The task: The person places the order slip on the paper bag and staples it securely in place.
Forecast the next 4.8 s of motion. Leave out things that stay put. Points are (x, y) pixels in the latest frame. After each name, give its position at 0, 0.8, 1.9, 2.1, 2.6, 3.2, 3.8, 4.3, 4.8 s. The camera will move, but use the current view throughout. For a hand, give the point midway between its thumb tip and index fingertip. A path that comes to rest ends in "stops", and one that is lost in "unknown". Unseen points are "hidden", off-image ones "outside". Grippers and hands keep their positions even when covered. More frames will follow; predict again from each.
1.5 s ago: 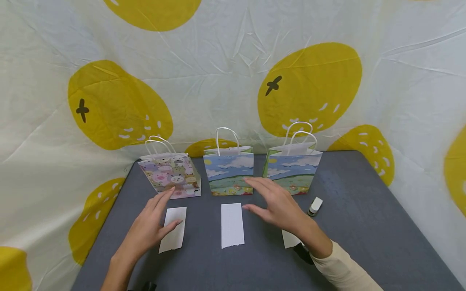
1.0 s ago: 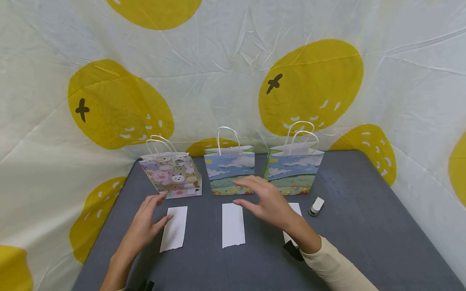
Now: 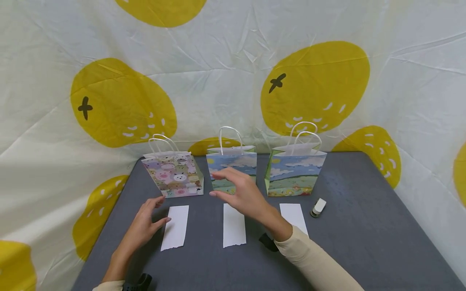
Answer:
white paper order slip: (175, 227) (175, 227) (175, 227) (175, 226) (174, 216) (174, 184) (173, 176) stops
left hand: (171, 210) (172, 210) (176, 209) (177, 209) (172, 205) (167, 177) (164, 170) (157, 161) (166, 165)
right hand: (215, 186) (203, 176) (191, 165) (190, 165) (187, 163) (184, 162) (179, 160) stops

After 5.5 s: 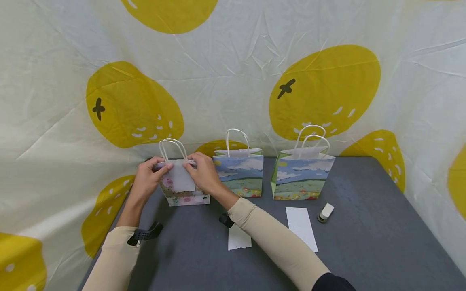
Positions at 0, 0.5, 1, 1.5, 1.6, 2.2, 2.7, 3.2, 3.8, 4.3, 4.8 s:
right hand: (187, 163) (187, 164) (189, 165) (199, 170) (202, 173) (235, 185) (260, 189) (281, 194) (305, 198) (318, 206) (328, 212)

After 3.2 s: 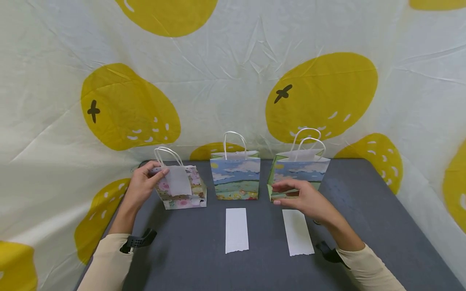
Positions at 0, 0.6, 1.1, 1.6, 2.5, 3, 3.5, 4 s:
small white stapler: (322, 213) (322, 213) (322, 213) (322, 213) (321, 214) (320, 213) (317, 211) (313, 205)
right hand: (278, 196) (301, 200) (314, 208) (324, 213) (325, 214) (323, 215) (321, 213) (317, 209)

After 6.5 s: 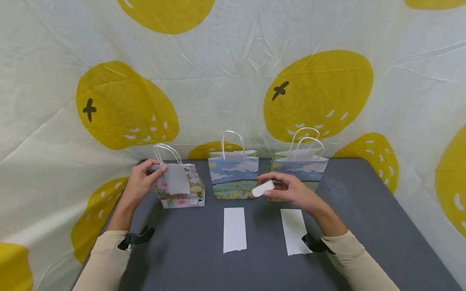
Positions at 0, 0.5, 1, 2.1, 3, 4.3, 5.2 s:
small white stapler: (264, 189) (251, 184) (238, 178) (200, 154) (177, 150) (166, 158) (166, 158)
right hand: (266, 188) (256, 180) (242, 175) (205, 149) (181, 145) (168, 154) (168, 153)

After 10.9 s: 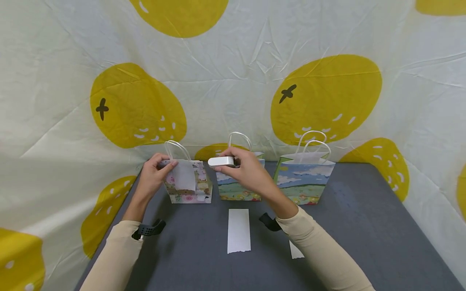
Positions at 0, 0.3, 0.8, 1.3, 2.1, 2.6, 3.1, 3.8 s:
small white stapler: (221, 162) (232, 167) (254, 175) (280, 183) (311, 194) (324, 203) (331, 209) (333, 218)
left hand: (179, 163) (178, 162) (172, 160) (165, 161) (158, 169) (164, 180) (180, 192) (203, 206)
right hand: (221, 165) (233, 171) (255, 179) (282, 187) (313, 197) (326, 205) (333, 211) (338, 219)

